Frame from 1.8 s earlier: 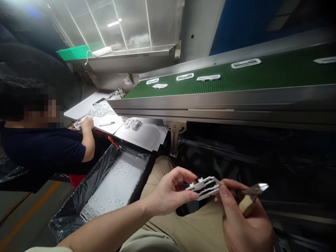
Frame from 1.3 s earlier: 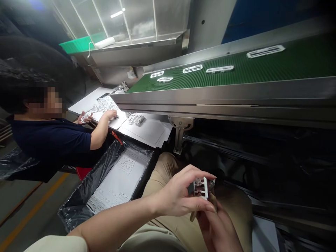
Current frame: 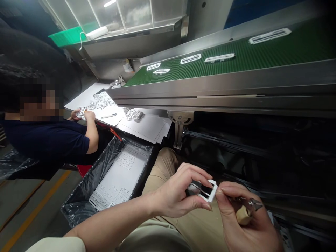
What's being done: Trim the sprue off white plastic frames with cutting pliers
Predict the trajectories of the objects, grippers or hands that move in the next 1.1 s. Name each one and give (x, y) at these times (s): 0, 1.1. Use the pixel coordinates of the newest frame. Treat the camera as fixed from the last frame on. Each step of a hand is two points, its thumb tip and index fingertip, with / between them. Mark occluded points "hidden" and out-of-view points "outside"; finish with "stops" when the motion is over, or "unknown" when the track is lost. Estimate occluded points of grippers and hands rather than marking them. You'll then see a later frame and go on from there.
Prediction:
cutting pliers with tan handles: (247, 209) (223, 197)
white plastic frame: (205, 190) (200, 182)
left hand: (217, 217)/(211, 187) (212, 206)/(205, 176)
right hand: (217, 193)/(221, 193) (223, 202)/(215, 185)

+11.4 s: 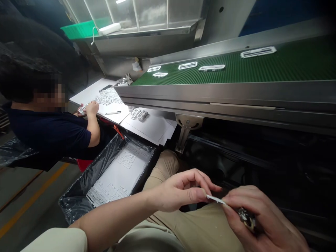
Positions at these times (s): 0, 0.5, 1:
cutting pliers with tan handles: (246, 218) (239, 212) (232, 208)
white plastic frame: (215, 200) (209, 187) (208, 185)
left hand: (208, 197)/(206, 197) (216, 213)/(206, 192) (216, 212)/(204, 187)

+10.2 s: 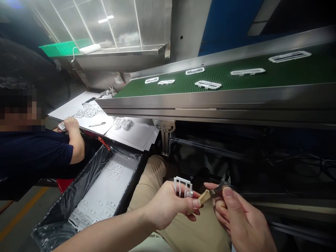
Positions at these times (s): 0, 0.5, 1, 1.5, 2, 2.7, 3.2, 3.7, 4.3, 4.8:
cutting pliers with tan handles: (218, 190) (216, 188) (214, 188) (244, 204) (234, 196) (221, 187) (198, 202) (208, 207) (222, 213) (216, 204)
white plastic frame: (183, 187) (184, 184) (184, 181) (185, 181) (181, 177) (188, 190) (183, 199) (190, 196) (190, 194) (186, 187)
left hand: (207, 205)/(200, 203) (209, 206)/(201, 200) (211, 199)/(204, 200) (193, 187)/(198, 186) (176, 190)/(191, 169) (178, 200)/(185, 182) (192, 209)/(199, 186) (192, 214)/(201, 181) (191, 210)/(200, 179) (188, 201)/(197, 173)
right hand: (224, 184)/(208, 187) (220, 182)/(205, 186) (223, 187)/(204, 180) (230, 200)/(207, 187) unknown

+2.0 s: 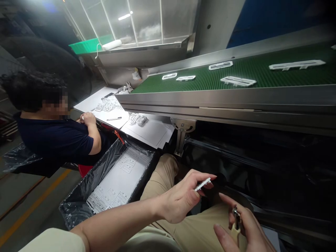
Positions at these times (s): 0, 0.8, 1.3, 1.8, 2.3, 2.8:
cutting pliers with tan handles: (272, 218) (252, 204) (223, 216) (237, 224) (257, 236) (244, 222)
white plastic frame: (203, 184) (209, 199) (204, 208) (214, 207) (213, 205) (209, 197)
left hand: (199, 198)/(215, 176) (198, 208)/(207, 190) (219, 223)/(224, 197) (216, 228)/(228, 193) (215, 223)/(227, 190) (212, 213)/(224, 183)

